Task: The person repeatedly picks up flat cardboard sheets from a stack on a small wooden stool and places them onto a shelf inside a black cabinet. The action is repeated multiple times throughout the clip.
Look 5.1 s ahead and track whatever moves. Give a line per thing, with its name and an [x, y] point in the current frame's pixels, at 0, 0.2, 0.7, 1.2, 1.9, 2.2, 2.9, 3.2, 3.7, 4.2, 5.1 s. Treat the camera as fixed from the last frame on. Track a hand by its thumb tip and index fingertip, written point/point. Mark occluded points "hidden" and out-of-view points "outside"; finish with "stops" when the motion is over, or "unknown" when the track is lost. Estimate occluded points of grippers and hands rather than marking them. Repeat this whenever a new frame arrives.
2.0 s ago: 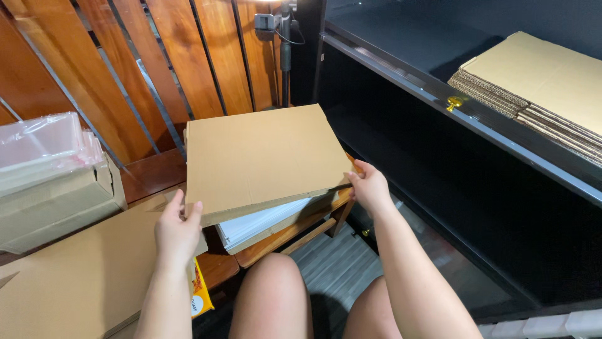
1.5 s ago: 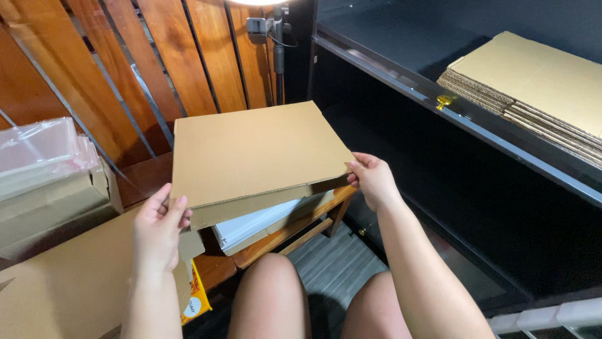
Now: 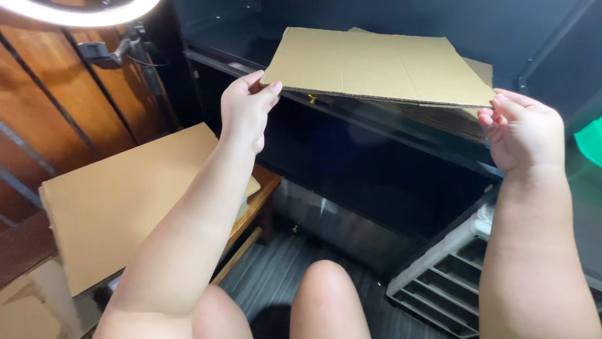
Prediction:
brown cardboard sheet: [373, 65] [390, 61] [404, 62] [405, 70] [405, 70] [405, 71] [391, 65] stops
brown cardboard sheet: [132, 202] [132, 202] [132, 202] [132, 202] [132, 202] [132, 202] [132, 202] [132, 202] [132, 202] [132, 202] [143, 197]
left hand: [279, 84]/[262, 71] [297, 72]/[282, 58] [317, 58]/[314, 47] [322, 68]/[317, 61] [315, 73]/[314, 66] [315, 72]/[315, 66] [314, 94]/[309, 71] [261, 167]/[259, 151] [85, 251]/[76, 246] [92, 264]/[74, 258] [92, 262]/[55, 261]
right hand: [495, 98]/[495, 93] [499, 101]/[504, 95] [492, 109]/[498, 103] [489, 113]/[498, 111] [484, 126]/[496, 118] [485, 127]/[496, 120] [480, 121]/[493, 113] [364, 139]/[367, 135] [250, 188]/[253, 175] [228, 195]/[239, 180] [229, 193]/[238, 181]

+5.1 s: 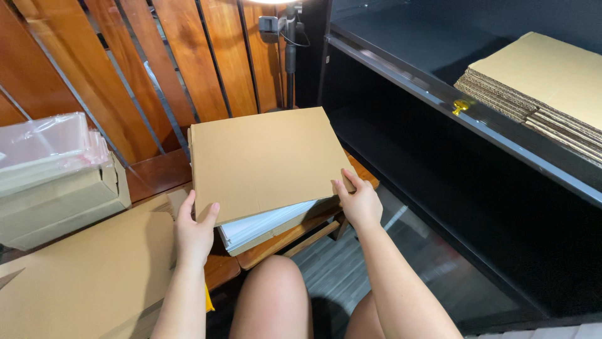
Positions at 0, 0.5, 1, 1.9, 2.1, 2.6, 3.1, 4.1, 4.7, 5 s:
brown cardboard sheet: [267, 161] [267, 160] [266, 161] [267, 161] [267, 161] [266, 162] [267, 161] [266, 158] [293, 135] [350, 110]
left hand: [216, 203]/[191, 192] [216, 203]/[191, 191] [216, 201]/[193, 191] [215, 207]/[192, 200] [215, 206]/[193, 201] [210, 202]/[190, 196] [211, 203]/[194, 196] [199, 201]/[187, 193] [204, 207]/[192, 181] [249, 182]/[235, 150]
right hand: [335, 181]/[344, 171] [335, 180]/[344, 171] [334, 181]/[345, 173] [335, 182]/[359, 174] [337, 180]/[357, 174] [344, 179]/[356, 174] [346, 178]/[356, 173] [356, 169]/[359, 163] [413, 142]/[413, 134] [498, 124]/[498, 115]

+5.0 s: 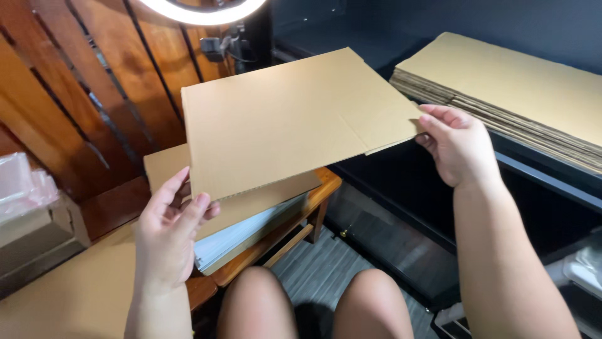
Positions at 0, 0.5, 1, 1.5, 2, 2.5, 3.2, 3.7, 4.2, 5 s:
brown cardboard sheet: [292, 118] [417, 78] [486, 78] [511, 61] [505, 75] [506, 78] [507, 80] [509, 81] [478, 72] [478, 72]
left hand: [203, 197]/[187, 169] [332, 112]/[306, 90] [408, 83]/[375, 64] [427, 67]/[405, 47] [426, 68]/[407, 56] [421, 77]/[406, 64] [412, 77]/[404, 68] [413, 74]/[407, 64] [320, 143]/[317, 132] [178, 228]/[149, 221]
right hand: [421, 115]/[420, 107] [575, 107]/[578, 102] outside outside outside outside [596, 144]/outside [595, 145]/outside [488, 146]/[492, 138] [301, 185]/[309, 172]

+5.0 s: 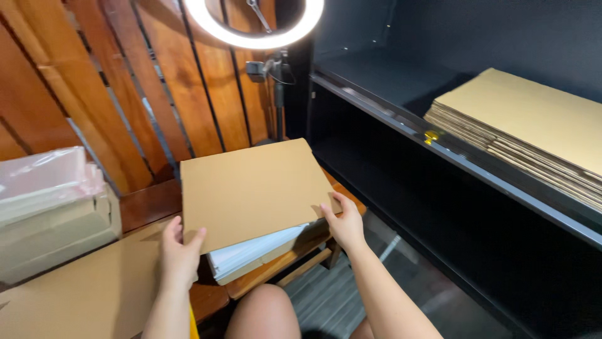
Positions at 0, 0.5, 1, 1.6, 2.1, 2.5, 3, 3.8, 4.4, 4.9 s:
brown cardboard sheet: [254, 191] [254, 191] [257, 189] [257, 188] [256, 188] [256, 188] [257, 189] [262, 179] [314, 153] [427, 120]
left hand: [202, 229]/[178, 218] [215, 230]/[185, 213] [215, 229]/[208, 215] [215, 230]/[208, 215] [214, 229]/[208, 214] [214, 229]/[207, 214] [212, 230]/[181, 216] [204, 225]/[181, 210] [256, 223]/[242, 181] [344, 171]/[337, 137]
right hand: [324, 205]/[333, 194] [320, 207]/[331, 196] [319, 204]/[329, 196] [320, 204]/[329, 196] [321, 203]/[330, 194] [320, 203]/[329, 195] [320, 204]/[331, 194] [354, 187]/[355, 179] [440, 156]/[438, 144] [585, 152]/[584, 139]

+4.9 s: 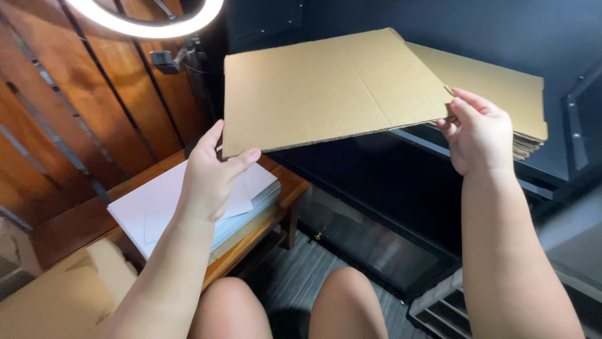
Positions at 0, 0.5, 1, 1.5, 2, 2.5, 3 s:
brown cardboard sheet: [327, 90] [425, 57] [458, 57] [459, 69] [457, 76] stops
left hand: [257, 152]/[247, 119] [330, 88]/[308, 65] [361, 71]/[349, 52] [365, 70]/[359, 59] [364, 75]/[360, 66] [364, 79]/[361, 72] [363, 79]/[362, 73]
right hand: [452, 100]/[451, 90] [542, 104]/[550, 93] [554, 107]/[555, 102] [538, 116]/[544, 111] [534, 119]/[537, 118] [516, 131]/[538, 121] [516, 130]/[539, 122]

